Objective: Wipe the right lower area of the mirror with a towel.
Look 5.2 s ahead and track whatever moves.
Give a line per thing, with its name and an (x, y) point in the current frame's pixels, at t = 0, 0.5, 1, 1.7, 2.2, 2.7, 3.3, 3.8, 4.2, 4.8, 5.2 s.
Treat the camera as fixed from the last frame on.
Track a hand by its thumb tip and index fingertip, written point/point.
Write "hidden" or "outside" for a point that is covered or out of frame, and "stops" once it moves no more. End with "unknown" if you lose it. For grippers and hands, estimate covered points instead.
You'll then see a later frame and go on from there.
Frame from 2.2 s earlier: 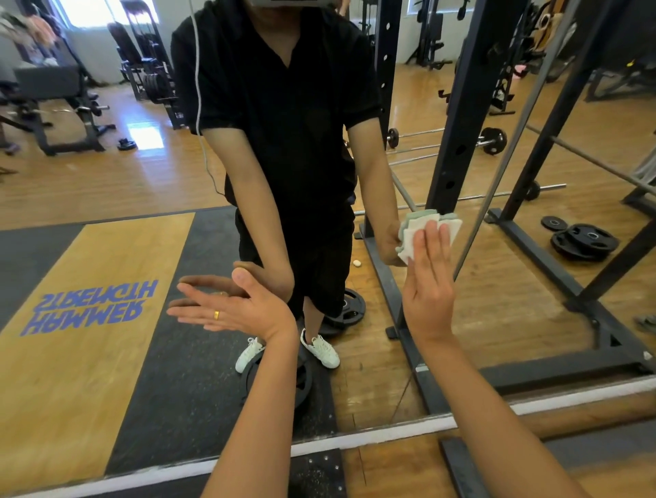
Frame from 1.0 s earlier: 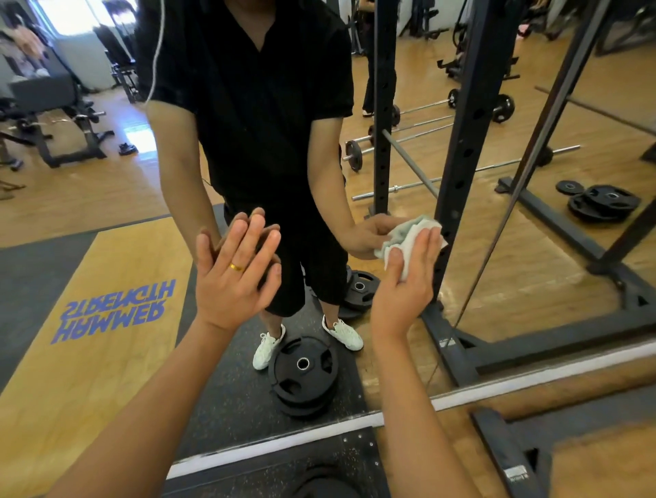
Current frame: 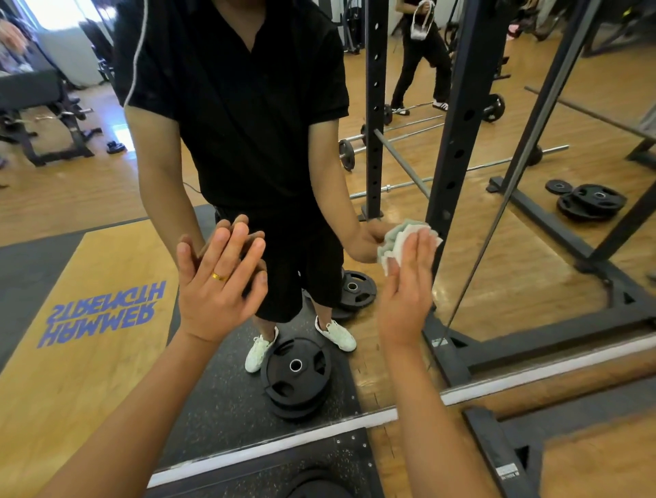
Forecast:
white folded towel: (413, 247) (355, 253) (319, 258) (271, 272) (250, 282) (261, 275) (257, 276) (166, 282) (167, 282) (157, 296) (166, 294)
left hand: (256, 263)/(252, 232) (256, 263)/(255, 232) (173, 284)/(160, 253) (177, 286)/(164, 256) (176, 285)/(165, 256) (176, 284)/(167, 256) (117, 320)/(113, 285) (64, 315)/(39, 286) stops
right hand: (392, 257)/(415, 235) (336, 269)/(354, 240) (302, 272)/(325, 248) (259, 287)/(274, 260) (242, 299)/(247, 272) (244, 290)/(263, 265) (241, 291)/(261, 262) (156, 300)/(160, 271) (163, 298)/(165, 273) (156, 316)/(151, 290) (171, 310)/(152, 285)

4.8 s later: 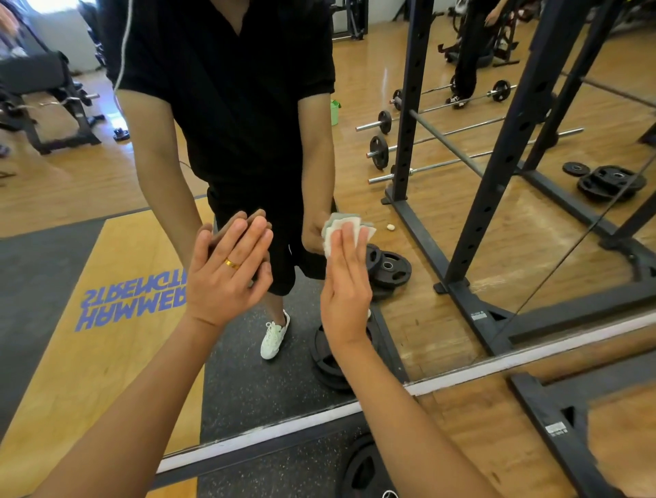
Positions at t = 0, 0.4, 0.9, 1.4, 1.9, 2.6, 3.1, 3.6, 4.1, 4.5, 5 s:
white folded towel: (346, 237) (352, 236) (346, 240) (316, 267) (300, 254) (272, 253) (236, 266) (221, 271) (231, 284) (240, 276) (220, 277)
left hand: (261, 255)/(262, 223) (261, 254)/(262, 222) (261, 253)/(263, 222) (207, 296)/(214, 263) (110, 275)/(74, 240) (114, 276)/(72, 243) (118, 277)/(78, 244) stops
right hand: (338, 258)/(348, 229) (346, 253)/(349, 225) (337, 253)/(354, 228) (321, 285)/(309, 257) (290, 258)/(308, 238) (260, 272)/(265, 249) (212, 272)/(241, 250) (206, 285)/(219, 259) (222, 300)/(230, 273) (234, 281)/(251, 256) (213, 277)/(227, 260)

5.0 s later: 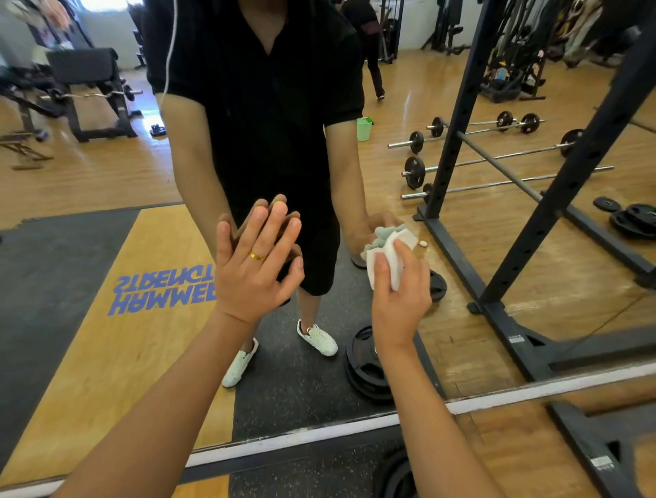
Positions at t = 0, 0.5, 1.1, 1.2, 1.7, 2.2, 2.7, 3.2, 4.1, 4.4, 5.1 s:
white folded towel: (391, 257) (377, 258) (379, 249) (404, 242) (365, 244) (364, 245) (324, 252) (282, 263) (203, 267) (144, 277) (146, 266)
left hand: (291, 248)/(288, 212) (290, 247)/(288, 213) (286, 246)/(287, 209) (278, 254)/(275, 215) (182, 266)/(149, 229) (186, 267)/(152, 229) (188, 266)/(155, 229) (139, 306)/(116, 271) (61, 292)/(20, 261) stops
right hand: (384, 257)/(398, 242) (376, 252)/(397, 238) (363, 266)/(374, 241) (393, 261)/(402, 237) (355, 266)/(356, 240) (355, 266)/(362, 241) (317, 273)/(329, 246) (279, 284)/(282, 252) (200, 288)/(202, 259) (142, 300)/(132, 272) (153, 287)/(140, 262)

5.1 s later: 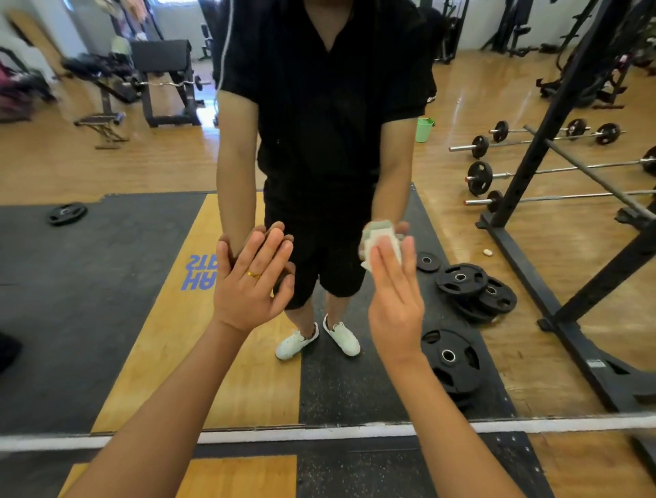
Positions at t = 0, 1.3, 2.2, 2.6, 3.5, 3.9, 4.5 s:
white folded towel: (382, 249) (346, 265) (301, 264) (276, 266) (233, 269) (214, 280) (233, 264)
left hand: (287, 267)/(283, 233) (173, 284)/(152, 248) (167, 267)/(130, 234) (168, 270)/(132, 234) (165, 270)/(132, 236) (165, 269)/(129, 234) (105, 296)/(77, 258)
right hand: (383, 270)/(381, 245) (336, 283)/(349, 257) (294, 285)/(300, 257) (275, 286)/(274, 259) (232, 289)/(233, 262) (208, 300)/(210, 273) (225, 280)/(225, 256)

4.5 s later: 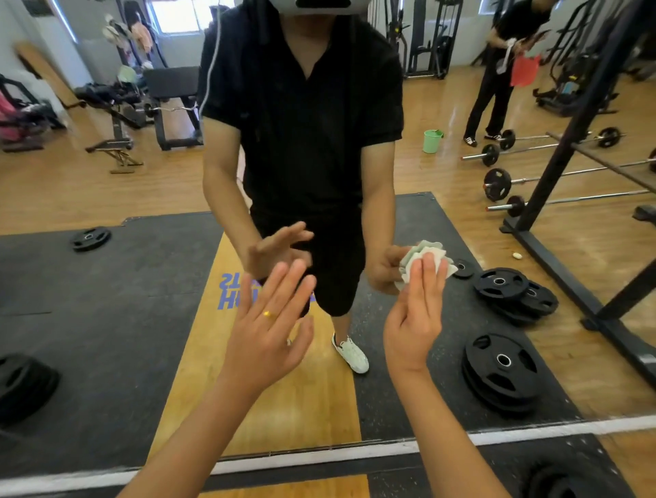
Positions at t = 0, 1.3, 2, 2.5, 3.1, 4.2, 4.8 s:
white folded towel: (426, 267) (318, 286) (349, 267) (334, 279) (297, 287) (217, 290) (226, 290)
left hand: (309, 305)/(308, 266) (220, 283)/(204, 248) (220, 282)/(207, 248) (219, 284)/(209, 251) (220, 283)/(209, 249) (103, 297)/(53, 263) (103, 298)/(55, 263)
right hand: (411, 285)/(423, 259) (303, 301)/(322, 277) (338, 287)/(349, 263) (320, 295)/(333, 271) (279, 306)/(293, 281) (209, 303)/(208, 281) (223, 306)/(220, 281)

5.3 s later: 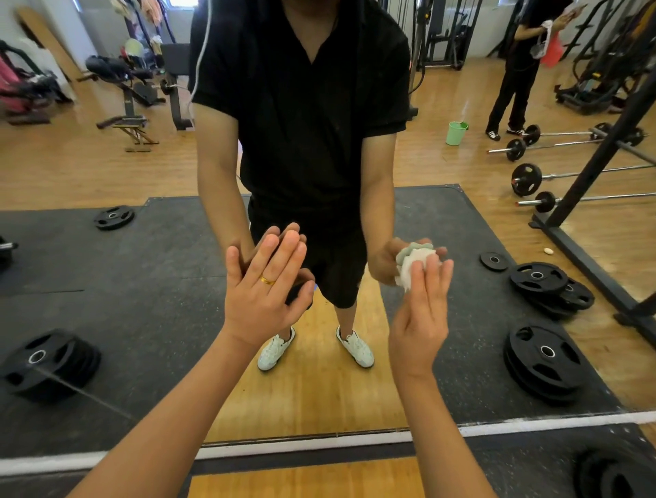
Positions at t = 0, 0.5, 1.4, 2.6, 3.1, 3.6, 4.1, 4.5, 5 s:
white folded towel: (418, 269) (350, 291) (332, 289) (342, 285) (301, 280) (294, 288) (256, 279) (216, 292) (194, 284)
left hand: (306, 273)/(296, 235) (302, 273)/(294, 235) (151, 287)/(134, 251) (147, 285)/(133, 252) (149, 287)/(130, 253) (154, 285)/(134, 252) (42, 283)/outside (46, 278)/(26, 247) (46, 277)/(24, 248)
right hand: (406, 286)/(414, 265) (346, 312)/(347, 284) (324, 295)/(350, 279) (337, 286)/(355, 279) (291, 287)/(305, 276) (283, 292)/(299, 283) (246, 285)/(267, 277) (203, 303)/(222, 293) (189, 294)/(195, 285)

